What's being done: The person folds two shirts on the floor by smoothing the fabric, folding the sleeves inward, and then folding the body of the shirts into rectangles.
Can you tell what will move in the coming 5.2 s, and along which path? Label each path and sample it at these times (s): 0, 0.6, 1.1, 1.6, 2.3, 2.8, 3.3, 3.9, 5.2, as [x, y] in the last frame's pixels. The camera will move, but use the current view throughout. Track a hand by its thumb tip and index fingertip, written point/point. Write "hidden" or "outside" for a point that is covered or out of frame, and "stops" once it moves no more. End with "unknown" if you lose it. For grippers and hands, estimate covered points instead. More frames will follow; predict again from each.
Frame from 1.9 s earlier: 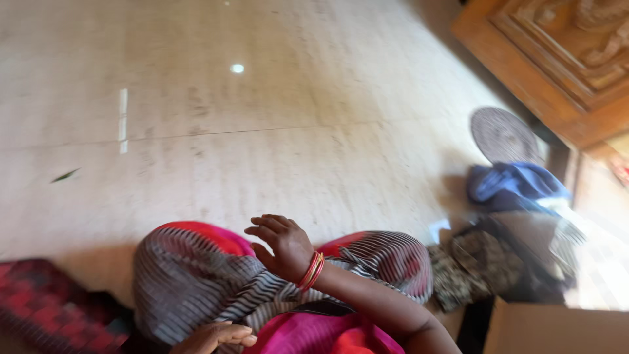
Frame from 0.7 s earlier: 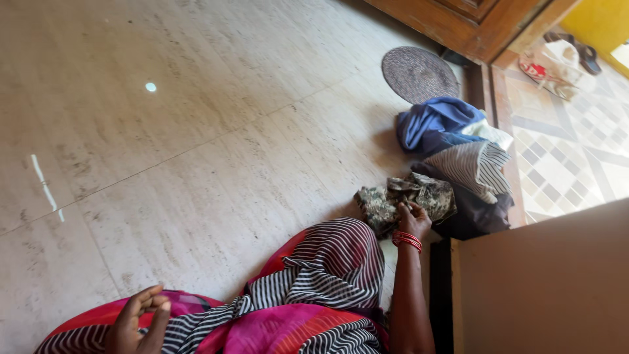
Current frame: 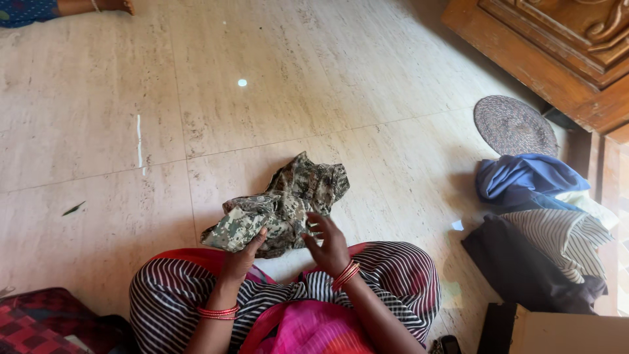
camouflage shirt: [283, 206] [252, 203] [255, 184] [271, 179] [276, 185] [275, 185] stops
left hand: [266, 230]/[262, 218] [227, 231]/[198, 196] [229, 143]/[161, 111] [278, 237]/[275, 227] [284, 256]/[278, 239] [285, 247]/[280, 240] [294, 242]/[285, 250] [294, 242]/[286, 249] [287, 246]/[280, 250]
right hand: [302, 238]/[305, 217] [352, 221]/[359, 217] [324, 176]/[338, 156] [304, 247]/[301, 234] [289, 252]/[302, 243] [296, 242]/[301, 242] [295, 249]/[295, 248] [300, 243]/[298, 247] [308, 237]/[306, 233]

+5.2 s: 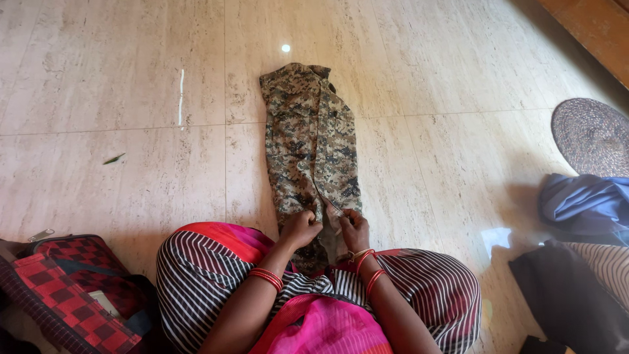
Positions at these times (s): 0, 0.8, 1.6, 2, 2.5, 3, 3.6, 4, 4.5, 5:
camouflage shirt: [313, 162] [311, 159] [309, 163] [312, 162] [311, 162] [309, 167] [313, 174] stops
left hand: [318, 224]/[310, 227] [325, 236]/[314, 236] [324, 215]/[314, 221] [325, 218]/[317, 224] [324, 217]/[314, 220] [322, 231]/[315, 231] [322, 211]/[314, 217] [327, 215]/[315, 221] [324, 216]/[318, 221] [325, 217]/[313, 211]
right hand: [340, 219]/[338, 213] [328, 214]/[329, 213] [328, 218]/[326, 220] [327, 221]/[326, 218] [325, 224]/[324, 215] [344, 213]/[347, 198] [333, 214]/[334, 214] [327, 221]/[327, 219] [330, 220]/[328, 223] [324, 226]/[324, 217]

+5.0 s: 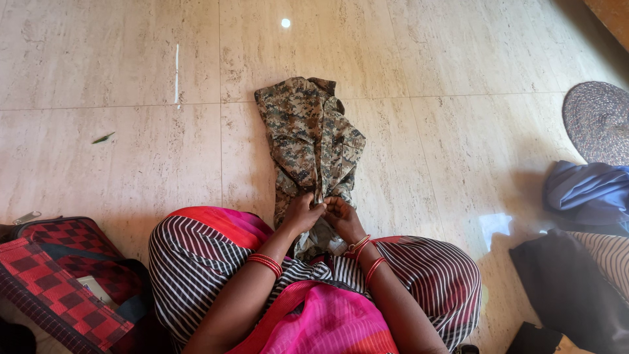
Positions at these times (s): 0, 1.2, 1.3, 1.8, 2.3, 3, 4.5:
camouflage shirt: [313, 163] [317, 173] [315, 173] [316, 173] [316, 173] [322, 192] [341, 176]
left hand: [325, 204]/[312, 197] [326, 203]/[322, 205] [323, 199]/[320, 198] [328, 203]/[321, 206] [328, 205]/[324, 206] [317, 251]/[313, 247] [233, 148]/[220, 148]
right hand: [323, 213]/[323, 203] [337, 204]/[338, 203] [338, 203]/[339, 200] [330, 206]/[333, 204] [332, 208]/[332, 206] [376, 185]/[376, 184] [443, 159]/[473, 139]

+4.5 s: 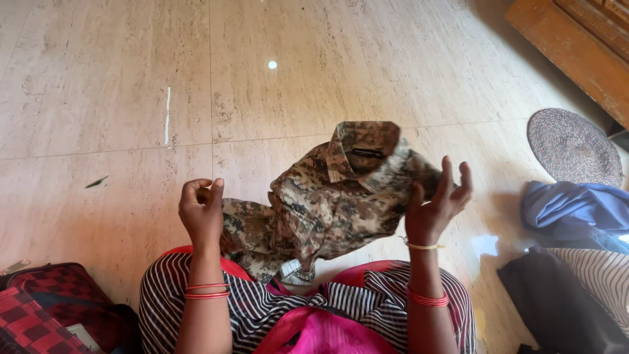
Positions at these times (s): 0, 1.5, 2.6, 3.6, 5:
camouflage shirt: [324, 208] [312, 214] [308, 220] stops
left hand: [219, 186]/[206, 186] [304, 273]/[301, 270] [317, 236]/[310, 235] [316, 239]/[308, 243] [312, 216]/[307, 221]
right hand: [418, 188]/[442, 169] [336, 245]/[325, 234] [321, 240]/[322, 236] [319, 245]/[317, 237] [313, 223]/[315, 218]

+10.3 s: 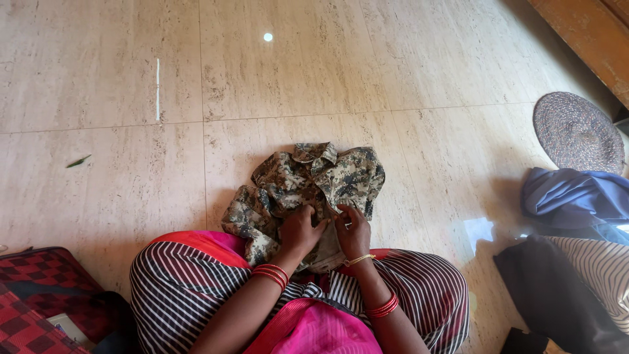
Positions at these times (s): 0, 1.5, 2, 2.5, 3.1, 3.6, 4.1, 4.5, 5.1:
left hand: [325, 217]/[312, 212] [316, 215]/[314, 203] [313, 216]/[311, 202] [310, 216]/[306, 201] [316, 215]/[314, 214] [318, 212]/[318, 216] [315, 207]/[312, 218] [316, 208]/[317, 214] [303, 179]/[303, 185]
right hand: [336, 218]/[339, 207] [324, 216]/[320, 214] [322, 217]/[321, 218] [316, 222]/[317, 217] [318, 221]/[322, 216] [323, 219]/[324, 215] [320, 219]/[322, 215] [325, 213]/[325, 209] [318, 227]/[327, 217]

